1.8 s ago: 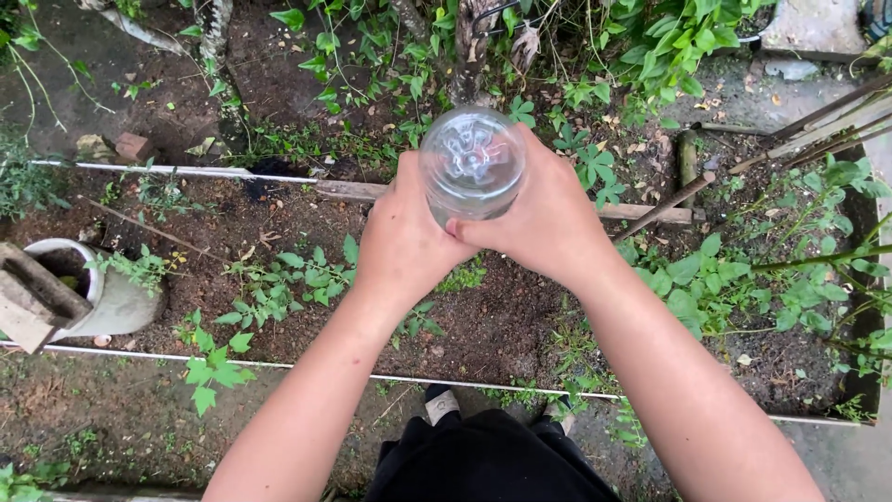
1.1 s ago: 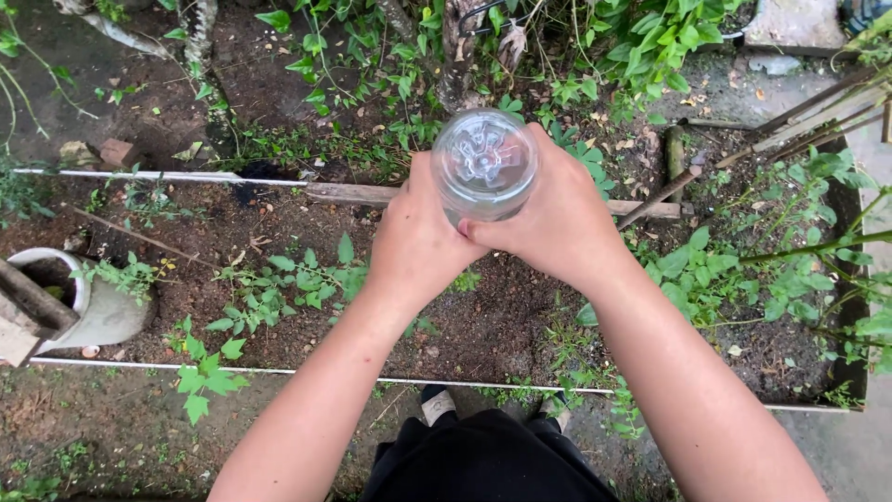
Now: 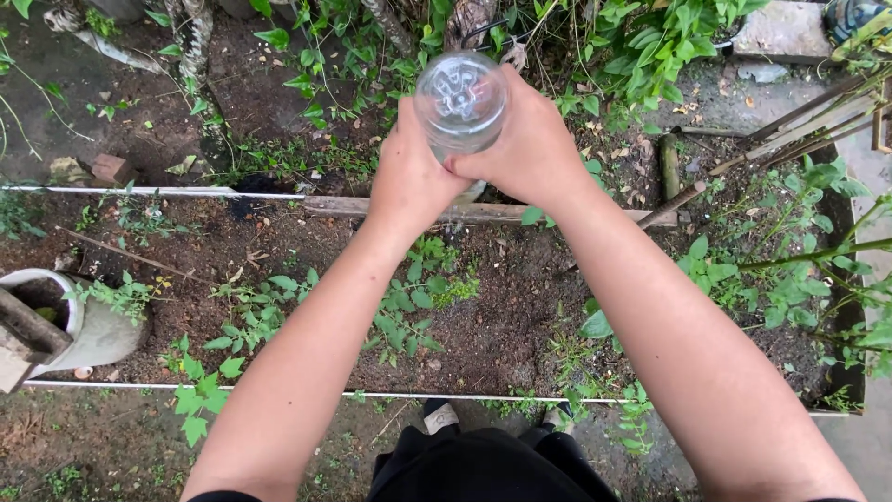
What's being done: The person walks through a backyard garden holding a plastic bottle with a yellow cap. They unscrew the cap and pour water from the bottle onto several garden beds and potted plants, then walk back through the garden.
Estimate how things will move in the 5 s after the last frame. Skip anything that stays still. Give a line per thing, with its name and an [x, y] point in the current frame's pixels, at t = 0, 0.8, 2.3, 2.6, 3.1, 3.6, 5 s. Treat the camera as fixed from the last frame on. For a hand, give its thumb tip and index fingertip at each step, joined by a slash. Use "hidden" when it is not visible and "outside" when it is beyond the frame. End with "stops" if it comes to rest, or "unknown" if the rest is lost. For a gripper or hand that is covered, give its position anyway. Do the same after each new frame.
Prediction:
clear plastic bottle: [461, 110] [408, 85] [445, 98] [444, 91] [414, 144] [290, 204] [195, 233]
left hand: [483, 160]/[435, 100] [424, 139]/[381, 80] [452, 145]/[415, 91] [444, 144]/[414, 83] [440, 201]/[371, 142] [365, 280]/[258, 226] [271, 316]/[176, 247]
right hand: [457, 167]/[472, 92] [408, 147]/[415, 65] [443, 156]/[456, 77] [442, 152]/[457, 75] [416, 211]/[415, 113] [317, 283]/[278, 164] [190, 327]/[162, 207]

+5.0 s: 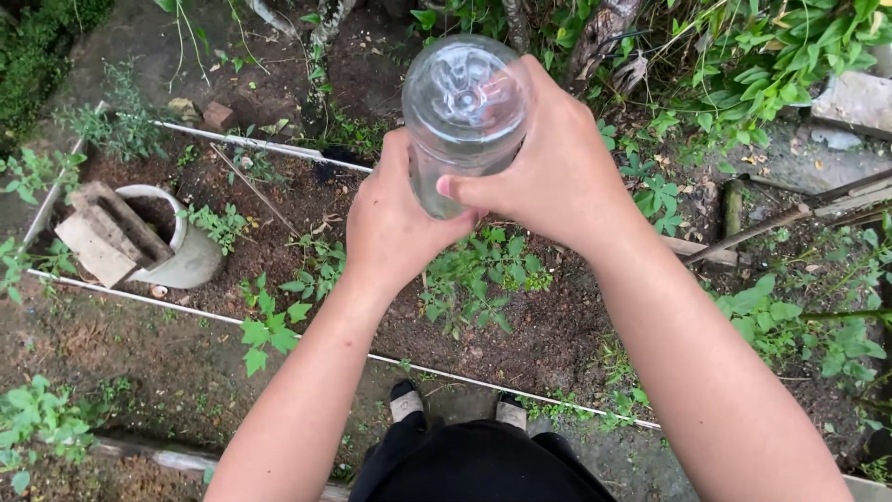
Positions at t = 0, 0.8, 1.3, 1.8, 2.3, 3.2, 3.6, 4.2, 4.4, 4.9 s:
clear plastic bottle: [464, 121] [381, 106] [414, 118] [510, 127] [607, 162] [496, 150] [472, 133] [350, 103] [322, 102] [297, 101]
left hand: [474, 213]/[418, 140] [401, 193]/[351, 122] [425, 196]/[379, 131] [504, 212]/[466, 131] [585, 248]/[550, 164] [493, 230]/[456, 156] [469, 211]/[431, 140] [370, 195]/[333, 122] [341, 185]/[308, 117] [311, 167]/[275, 106]
right hand: [456, 189]/[479, 86] [379, 168]/[392, 74] [402, 176]/[422, 78] [499, 191]/[530, 89] [582, 235]/[634, 142] [476, 214]/[511, 113] [449, 193]/[479, 107] [324, 159]/[344, 70] [308, 155]/[321, 76] [277, 146]/[290, 70]

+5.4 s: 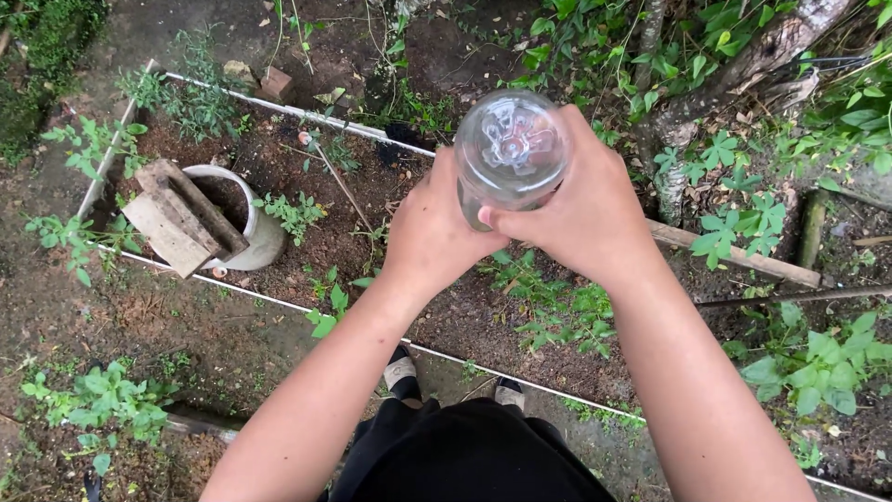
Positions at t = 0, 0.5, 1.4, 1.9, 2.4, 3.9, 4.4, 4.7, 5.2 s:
clear plastic bottle: [509, 158] [502, 154] [403, 164] [387, 169] [349, 170] [383, 111] [338, 84] [292, 87] [230, 79]
left hand: [500, 228]/[468, 157] [495, 221]/[462, 153] [411, 237]/[364, 174] [397, 238]/[353, 166] [361, 238]/[312, 180] [398, 171]/[354, 118] [355, 153]/[303, 96] [320, 155]/[264, 94] [274, 148]/[202, 84]
right hand: [493, 221]/[522, 129] [484, 218]/[515, 124] [388, 231]/[405, 134] [373, 231]/[393, 136] [335, 233]/[347, 134] [377, 168]/[389, 89] [334, 148]/[337, 57] [296, 149]/[295, 58] [238, 144]/[224, 44]

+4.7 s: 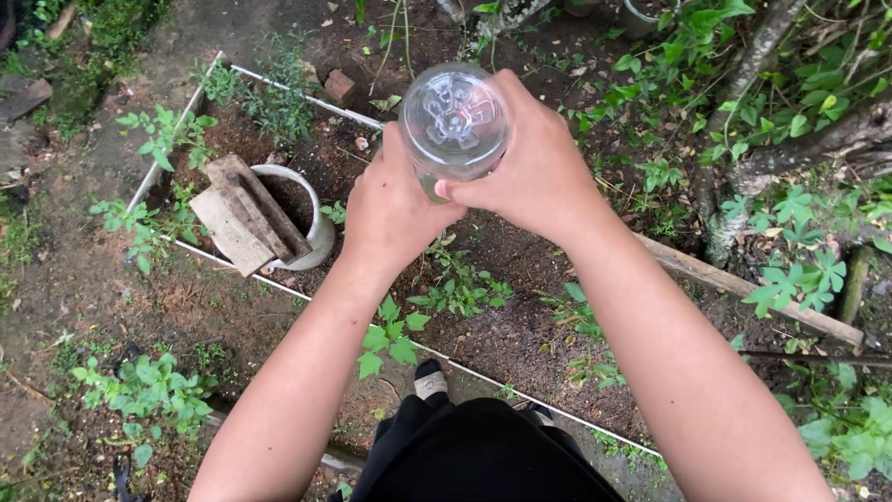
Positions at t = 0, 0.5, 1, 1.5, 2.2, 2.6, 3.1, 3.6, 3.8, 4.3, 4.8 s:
clear plastic bottle: [453, 131] [395, 118] [404, 126] [500, 180] [351, 317] [300, 369] [269, 409] [243, 445] [253, 428] [296, 352] [270, 291]
left hand: [459, 196]/[418, 132] [413, 184]/[361, 118] [422, 180]/[371, 128] [498, 250]/[458, 181] [384, 376]/[310, 330] [349, 407]/[252, 371] [330, 443]/[233, 412] [306, 465]/[203, 459] [315, 450]/[215, 446] [342, 383]/[257, 354] [314, 322]/[233, 293]
right hand: [451, 194]/[470, 107] [394, 183]/[407, 88] [403, 192]/[417, 95] [495, 249]/[515, 162] [374, 394]/[357, 305] [330, 437]/[295, 344] [302, 476]/[265, 381] outside/[234, 410] [287, 492]/[244, 399] [321, 413]/[292, 326] [288, 355]/[258, 255]

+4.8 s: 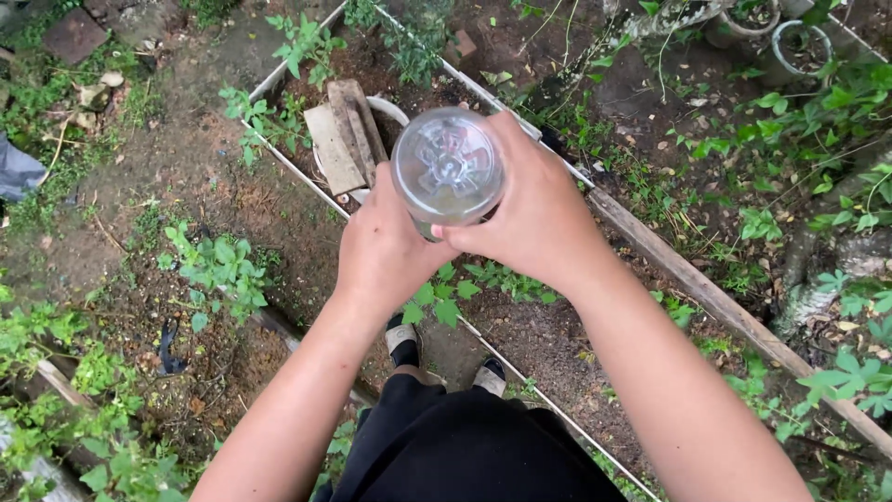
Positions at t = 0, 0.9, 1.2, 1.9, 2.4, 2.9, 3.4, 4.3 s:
clear plastic bottle: [446, 173] [532, 97] [537, 73] outside outside outside outside [473, 8]
left hand: [461, 220]/[410, 167] [525, 159]/[493, 87] [528, 135]/[507, 62] [493, 72]/outside [454, 47]/outside [434, 26]/outside [438, 29]/outside [454, 71]/outside
right hand: [446, 234]/[460, 132] [509, 160]/[550, 67] [513, 128]/[563, 49] [476, 50]/outside [441, 28]/outside [413, 13]/outside [420, 17]/outside [440, 58]/outside

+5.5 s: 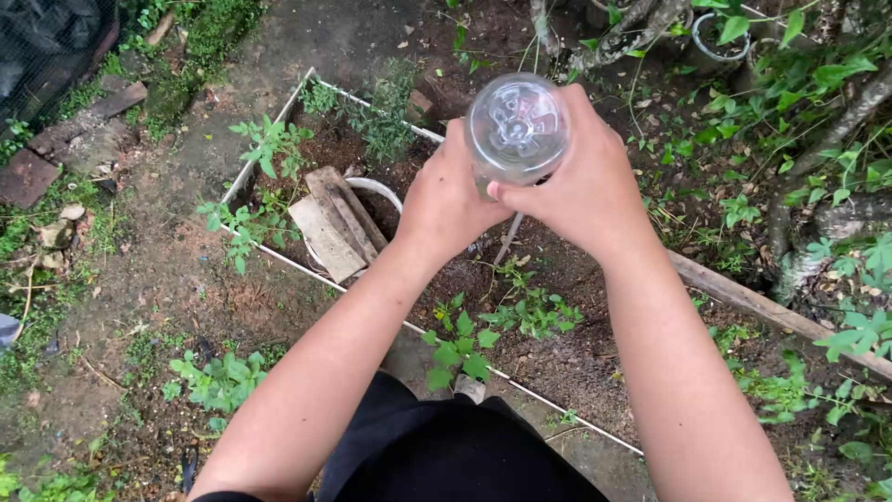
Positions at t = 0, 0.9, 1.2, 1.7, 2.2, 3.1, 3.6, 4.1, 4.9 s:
clear plastic bottle: [516, 135] [98, 63] [75, 57] outside outside outside outside outside outside
left hand: [513, 196]/[480, 129] [145, 123]/[67, 67] [125, 119]/[50, 67] [55, 106]/outside [1, 106]/outside outside outside [38, 51]/outside outside
right hand: [499, 195]/[532, 112] [99, 121]/[95, 35] [74, 117]/[70, 32] outside outside outside outside outside outside

